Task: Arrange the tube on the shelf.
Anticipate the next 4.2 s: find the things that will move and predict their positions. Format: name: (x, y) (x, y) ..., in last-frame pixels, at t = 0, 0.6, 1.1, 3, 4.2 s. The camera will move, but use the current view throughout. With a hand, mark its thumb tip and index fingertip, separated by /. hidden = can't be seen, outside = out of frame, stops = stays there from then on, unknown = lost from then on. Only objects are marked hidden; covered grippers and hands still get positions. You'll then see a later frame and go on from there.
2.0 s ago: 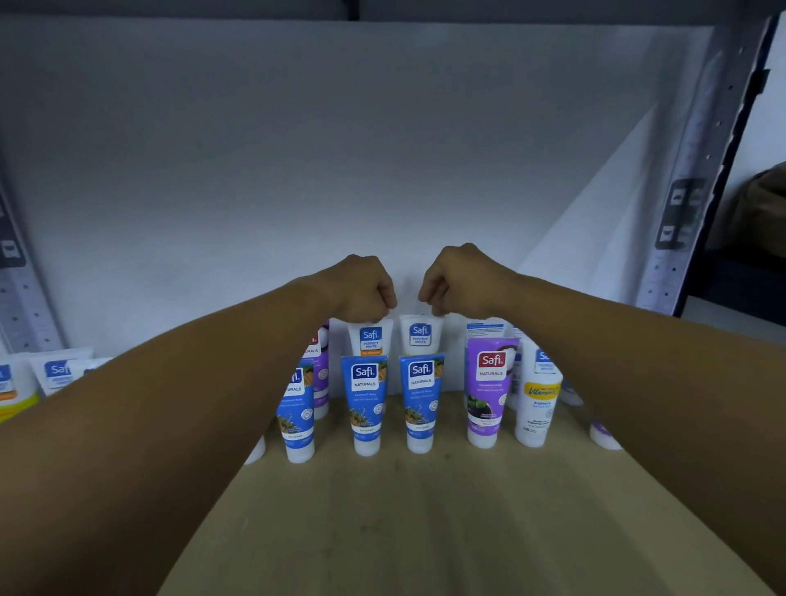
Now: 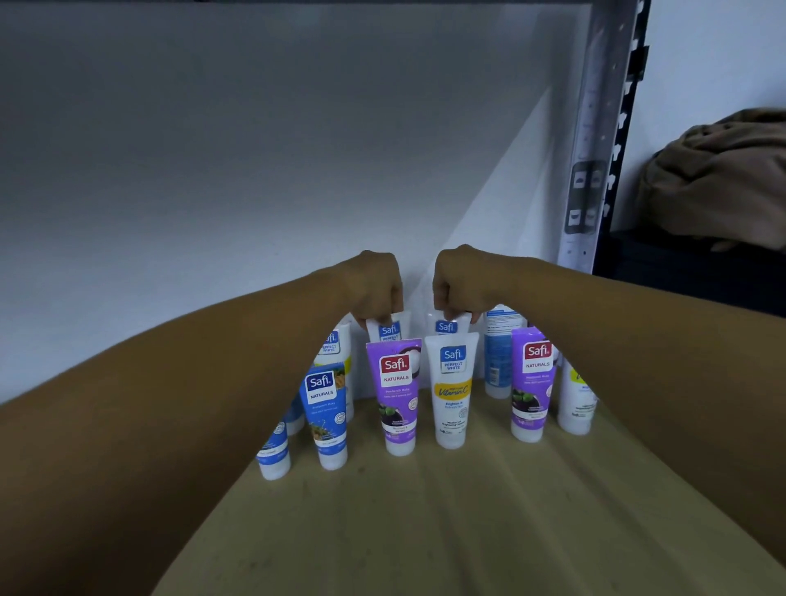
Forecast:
blue, yellow and white Safi tube: (500, 351) (500, 351) (500, 351) (495, 347) (480, 216)
purple Safi Naturals tube: hidden hidden (551, 314) (551, 323) (549, 196)
left hand: (390, 323)/(390, 310) (393, 320)/(399, 310) (471, 278)/(473, 271) (503, 304)/(497, 298) (481, 159)/(478, 142)
right hand: (445, 315)/(442, 306) (458, 318)/(445, 312) (525, 272)/(507, 272) (558, 303)/(553, 296) (550, 121)/(547, 128)

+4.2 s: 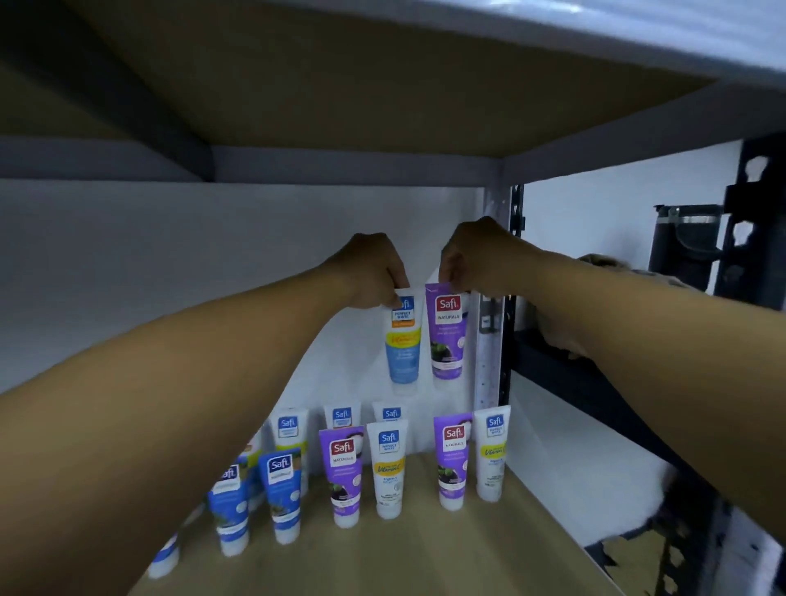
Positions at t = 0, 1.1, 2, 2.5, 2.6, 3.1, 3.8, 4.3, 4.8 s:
blue, yellow and white Safi tube: (403, 340) outside outside outside outside outside outside outside outside
purple Safi Naturals tube: (447, 332) outside outside outside outside outside outside outside outside
left hand: (403, 303)/(403, 287) outside outside outside outside outside outside outside outside
right hand: (446, 283)/(446, 285) outside/(295, 595) outside outside outside outside outside outside outside

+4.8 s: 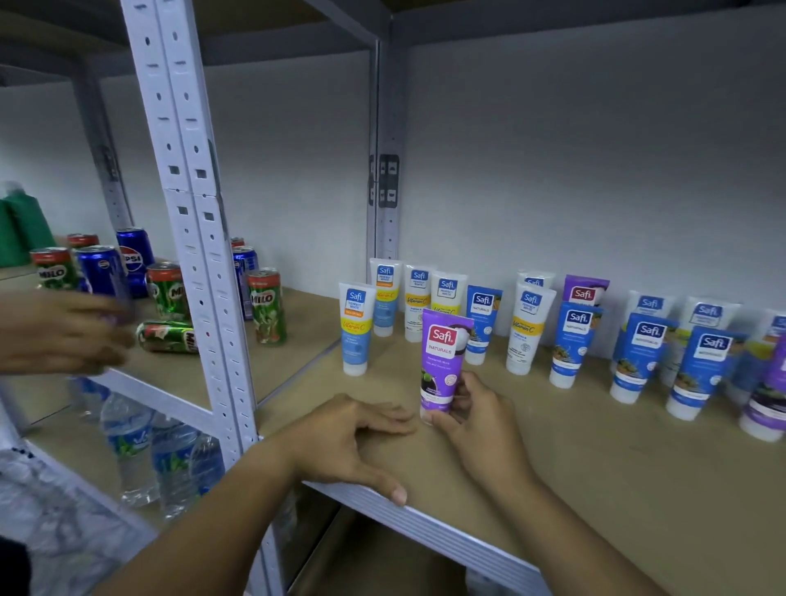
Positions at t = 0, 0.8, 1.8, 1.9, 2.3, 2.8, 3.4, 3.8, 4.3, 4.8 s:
purple Safi Naturals tube: (441, 364) (434, 346) (444, 346) (443, 347) (448, 334) stops
blue, yellow and white Safi tube: (384, 296) (384, 296) (384, 296) (384, 296) (384, 296) (385, 295) (390, 258) (432, 191) (544, 402) (563, 435)
white Safi tube with orange band: (416, 302) (416, 302) (416, 302) (416, 302) (416, 302) (417, 301) (419, 264) (474, 195) (616, 408) (624, 460)
left hand: (406, 497)/(421, 421) (405, 501)/(422, 420) (405, 499)/(422, 420) (404, 499)/(420, 422) (402, 317)/(408, 314) (390, 257)/(396, 240) (389, 230)/(400, 217) (434, 148)/(449, 135) (547, 350)/(569, 334) (575, 388)/(595, 371)
right hand: (426, 416)/(438, 383) (418, 393)/(434, 358) (426, 393)/(445, 360) (426, 400)/(446, 360) (496, 323)/(494, 300) (418, 265)/(420, 249) (413, 238)/(411, 219) (477, 149)/(473, 133) (622, 351)/(615, 327) (628, 411)/(621, 391)

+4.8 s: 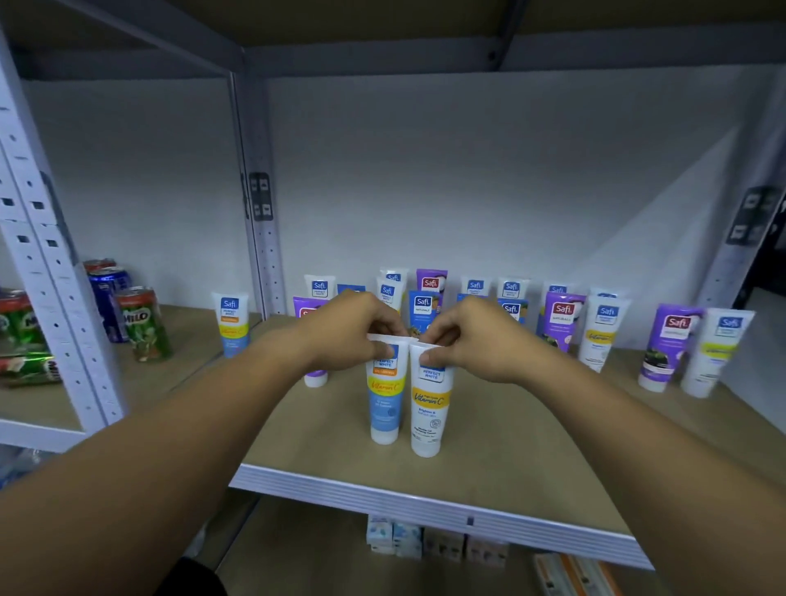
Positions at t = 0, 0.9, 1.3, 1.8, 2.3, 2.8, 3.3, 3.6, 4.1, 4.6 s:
blue, yellow and white Safi tube: (387, 388) (354, 386) (283, 378) (258, 352) (268, 337) stops
white Safi tube with orange band: (430, 398) (397, 394) (329, 386) (308, 376) (310, 377) (310, 376) (311, 376) (347, 380) (385, 362) (397, 353)
left hand: (392, 352)/(406, 338) (369, 427)/(357, 396) (298, 419)/(272, 388) (270, 389)/(253, 367) (277, 372)/(272, 357) (278, 368)/(271, 355) (264, 380)/(258, 369) (322, 439)/(320, 411) (326, 484)/(343, 411) (328, 484)/(353, 405)
right hand: (421, 362)/(420, 349) (382, 445)/(389, 412) (316, 436)/(323, 404) (297, 422)/(304, 395) (298, 424)/(306, 391) (298, 424)/(306, 388) (296, 421)/(307, 392) (334, 426)/(345, 404) (372, 400)/(382, 378) (385, 390)/(395, 366)

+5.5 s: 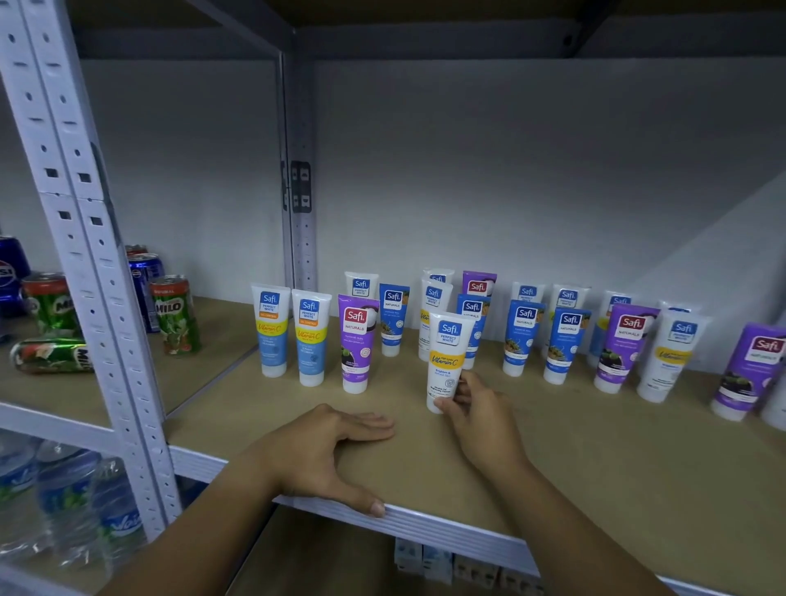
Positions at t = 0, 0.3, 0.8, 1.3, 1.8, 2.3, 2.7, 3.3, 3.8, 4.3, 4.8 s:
white Safi Vitamin C tube with yellow band: (361, 285) (361, 285) (361, 285) (361, 290) (361, 263) (402, 251) (463, 400) (484, 424) (473, 417) (506, 408) (537, 385)
blue Safi Naturals tube: (393, 318) (393, 318) (393, 318) (391, 314) (400, 270) (466, 259) (536, 432) (546, 448) (535, 440) (570, 430) (617, 414)
left hand: (383, 508)/(401, 421) (383, 510)/(401, 420) (359, 257)/(369, 246) (361, 277)/(369, 270) (357, 220)/(371, 222) (393, 180)/(412, 179) (446, 322)/(468, 325) (481, 354)/(498, 355) (486, 465)/(467, 415) (518, 457)/(507, 419) (547, 428)/(538, 398)
right hand: (440, 401)/(447, 380) (439, 404)/(451, 373) (438, 253)/(439, 235) (392, 292)/(388, 282) (400, 245)/(398, 233) (469, 207)/(463, 197) (530, 369)/(518, 353) (537, 395)/(530, 385) (512, 491)/(529, 445) (549, 479)/(558, 443) (596, 457)/(605, 424)

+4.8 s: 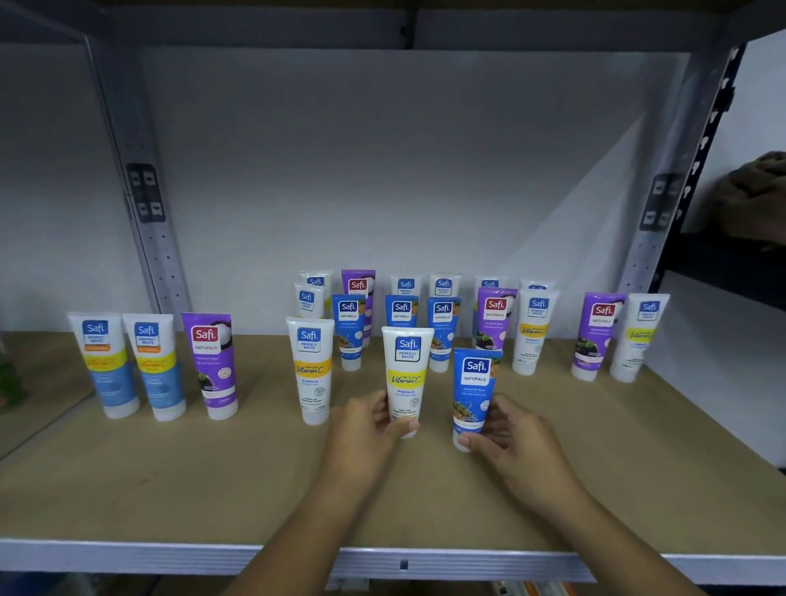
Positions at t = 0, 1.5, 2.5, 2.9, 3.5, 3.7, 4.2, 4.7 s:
blue Safi Naturals tube: (473, 397) (501, 398) (511, 382) (511, 382) (517, 382) (518, 383) stops
left hand: (416, 422)/(408, 393) (494, 552)/(489, 453) (503, 550)/(512, 443) (503, 550)/(512, 444) (503, 550)/(510, 444) (503, 549)/(510, 445) (503, 548)/(510, 444) (480, 490)/(481, 440)
right hand: (459, 442)/(466, 408) (491, 440)/(498, 411) (502, 419)/(508, 386) (500, 420)/(509, 385) (509, 422)/(514, 391) (511, 420)/(514, 390) (511, 423)/(517, 392) (529, 388)/(553, 349)

